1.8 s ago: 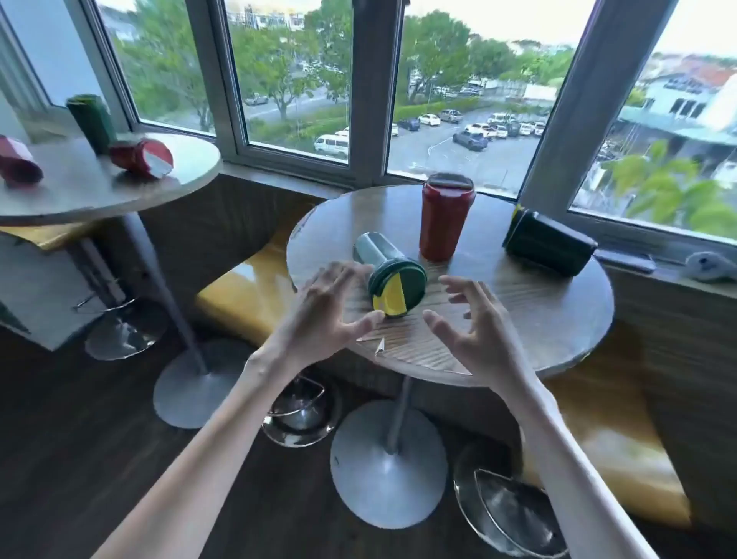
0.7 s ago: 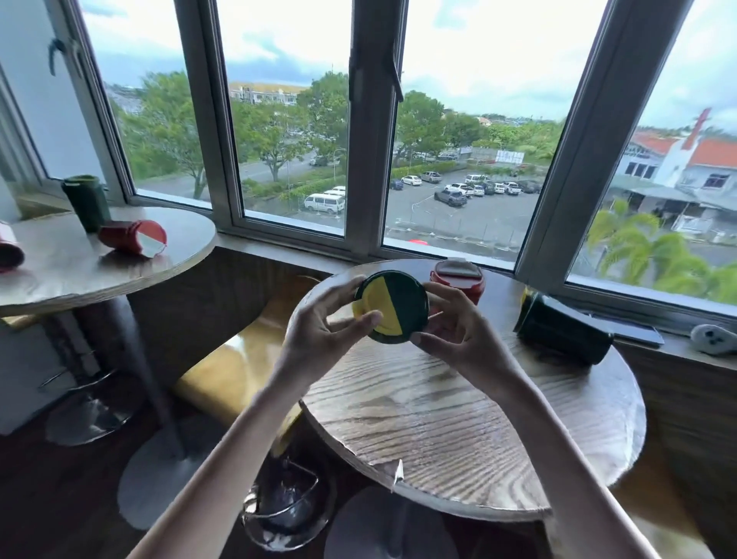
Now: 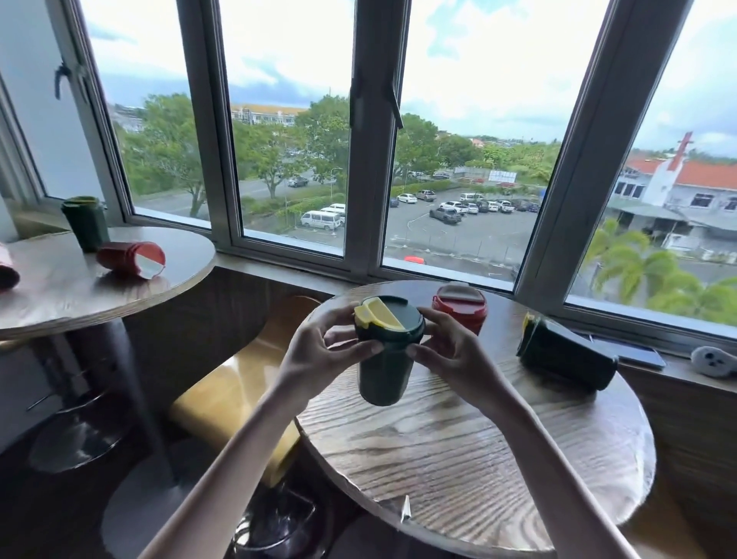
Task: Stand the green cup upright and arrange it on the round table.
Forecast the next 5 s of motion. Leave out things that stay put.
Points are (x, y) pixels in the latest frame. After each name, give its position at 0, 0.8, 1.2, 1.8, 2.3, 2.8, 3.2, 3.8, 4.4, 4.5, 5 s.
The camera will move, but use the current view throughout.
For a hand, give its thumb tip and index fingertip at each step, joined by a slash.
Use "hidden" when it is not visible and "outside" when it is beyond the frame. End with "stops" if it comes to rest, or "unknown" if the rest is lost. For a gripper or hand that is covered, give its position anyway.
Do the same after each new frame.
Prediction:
green cup with yellow lid flap: (387, 348) (379, 364) (380, 362) (380, 362) (380, 362) (380, 362) (380, 362) (380, 362) (380, 362) (380, 362) (379, 356)
green cup with yellow lid flap: (567, 353) (567, 353) (567, 353) (567, 353) (567, 353) (564, 351) (576, 306) (572, 333) (564, 343) stops
left hand: (377, 349)/(363, 306) (361, 374)/(348, 348) (411, 443)/(405, 420) (540, 411)/(522, 383) (559, 352)/(518, 331) (555, 344)/(526, 326) (574, 303)/(537, 272) (570, 339)/(555, 300) (555, 354)/(531, 330) (540, 352)/(517, 332) (431, 374)/(362, 371)
right hand: (405, 349)/(412, 307) (401, 372)/(411, 337) (437, 440)/(444, 408) (575, 436)/(585, 408) (579, 338)/(576, 324) (562, 335)/(554, 327) (583, 304)/(592, 274) (581, 346)/(596, 314) (569, 360)/(591, 326) (561, 363)/(590, 330) (537, 354)/(590, 330)

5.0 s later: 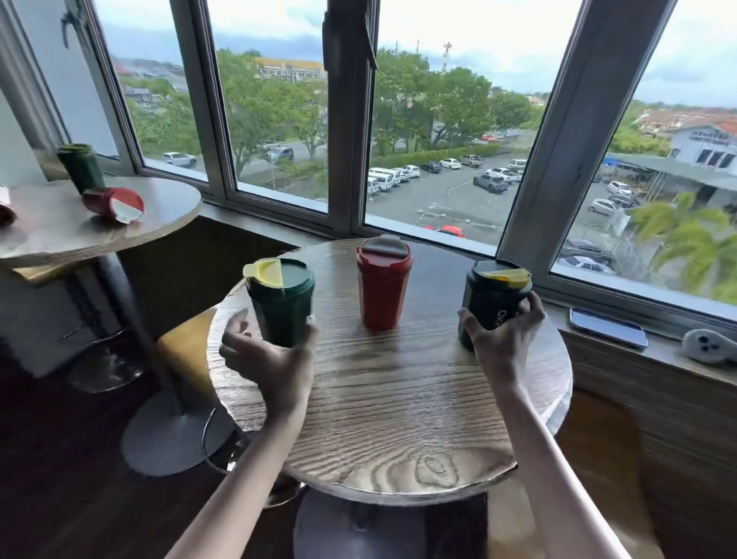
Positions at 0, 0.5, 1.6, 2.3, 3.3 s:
green cup with yellow lid flap: (281, 301) (295, 304) (348, 312) (344, 307) (349, 306)
green cup with yellow lid flap: (492, 303) (483, 302) (421, 318) (412, 313) (410, 313)
left hand: (314, 320)/(252, 312) (321, 316)/(276, 291) (363, 338)/(322, 297) (355, 338)/(321, 295) (355, 339)/(325, 295)
right hand: (458, 314)/(523, 293) (458, 314)/(517, 293) (397, 339)/(446, 303) (392, 342)/(436, 298) (390, 343)/(434, 301)

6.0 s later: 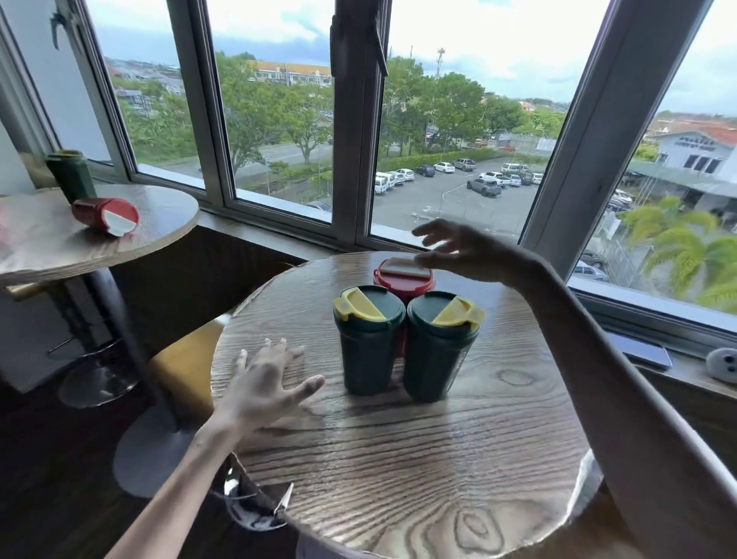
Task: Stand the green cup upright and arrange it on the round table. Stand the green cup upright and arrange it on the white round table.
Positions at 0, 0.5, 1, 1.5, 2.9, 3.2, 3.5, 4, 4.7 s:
left hand: (327, 379)/(302, 342) (373, 382)/(347, 341) (365, 390)/(337, 348) (339, 464)/(299, 422) unknown
right hand: (418, 270)/(418, 245) (419, 389)/(452, 341) (447, 397)/(474, 362) (414, 456)/(430, 402) unknown

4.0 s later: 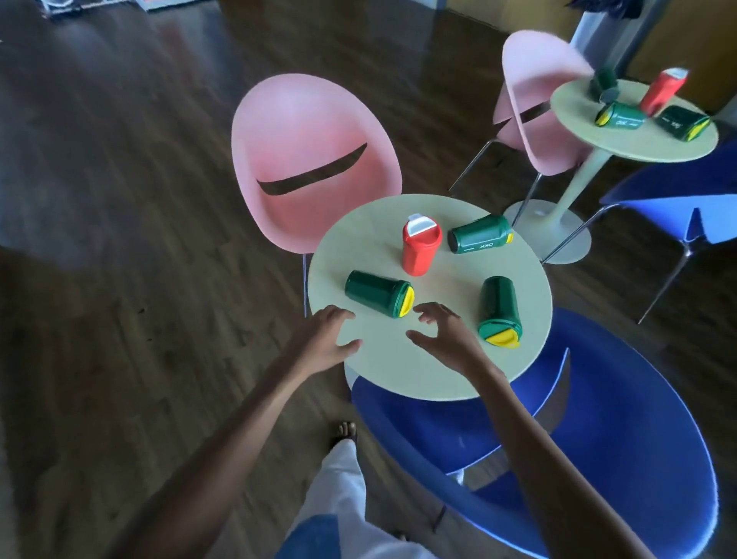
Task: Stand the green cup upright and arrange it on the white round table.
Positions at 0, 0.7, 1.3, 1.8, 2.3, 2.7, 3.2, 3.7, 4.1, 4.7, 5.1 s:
green cup with yellow lid flap: (380, 294) (382, 292) (396, 259) (398, 267) (388, 273) stops
left hand: (360, 338)/(351, 314) (361, 299)/(370, 270) (379, 277)/(378, 256) (381, 282)/(389, 252) (374, 291)/(378, 263) (370, 300)/(371, 276) (434, 337)/(436, 327) (490, 329)/(493, 294) (493, 319)/(496, 297) (495, 305)/(494, 282) (492, 300)/(493, 281)
right hand: (409, 334)/(415, 313) (391, 315)/(403, 277) (397, 269)/(425, 250) (395, 285)/(419, 253) (381, 292)/(405, 260) (384, 296)/(409, 265) (479, 335)/(483, 328) (512, 343)/(524, 314) (516, 329)/(522, 310) (521, 305)/(526, 298) (519, 302)/(522, 300)

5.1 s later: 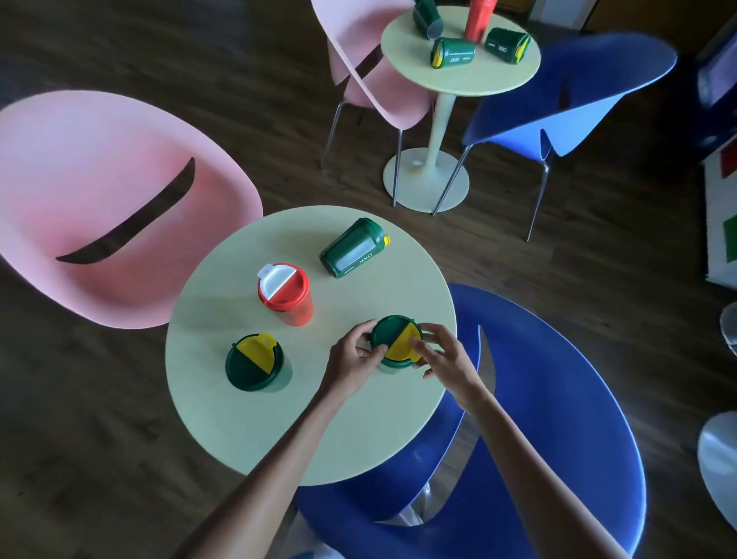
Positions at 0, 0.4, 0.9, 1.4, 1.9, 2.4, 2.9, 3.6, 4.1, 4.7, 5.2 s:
green cup with yellow lid flap: (257, 363) (257, 363) (257, 363) (257, 363) (257, 363) (257, 363) (257, 363) (257, 363) (261, 361) (262, 359) (265, 345)
green cup with yellow lid flap: (396, 342) (396, 342) (397, 342) (397, 342) (397, 342) (397, 342) (397, 342) (397, 342) (390, 343) (382, 344) (320, 340)
green cup with yellow lid flap: (354, 247) (354, 247) (354, 247) (356, 248) (359, 244) (375, 244) (379, 272) stops
left hand: (385, 346)/(380, 320) (383, 345)/(375, 323) (347, 250)/(342, 238) (340, 256)/(327, 242) (343, 264)/(333, 248) (364, 254)/(360, 229) (370, 293)/(359, 265) (342, 304)/(334, 286) (262, 394)/(255, 328) (260, 387)/(254, 328) (267, 371)/(251, 315)
right hand: (413, 338)/(416, 328) (412, 338)/(416, 327) (399, 270)/(403, 264) (366, 244)/(381, 258) (364, 236)/(368, 244) (380, 262)/(393, 231) (386, 295)/(392, 258) (400, 296)/(401, 283) (372, 363)/(403, 309) (369, 365)/(391, 312) (306, 367)/(323, 311)

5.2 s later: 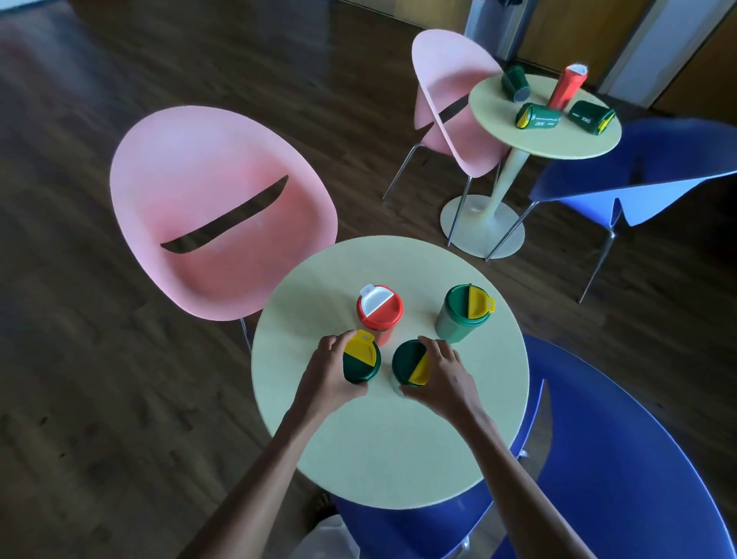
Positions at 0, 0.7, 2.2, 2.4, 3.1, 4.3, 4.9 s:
left hand: (365, 383)/(356, 329) (350, 385)/(342, 336) (374, 395)/(339, 348) (368, 395)/(336, 344) (367, 380)/(348, 338) (371, 375)/(349, 331) (392, 323)/(371, 283)
right hand: (401, 388)/(420, 337) (404, 393)/(430, 343) (404, 391)/(429, 341) (405, 392)/(430, 342) (405, 377)/(433, 336) (405, 377)/(442, 337) (444, 305)/(489, 282)

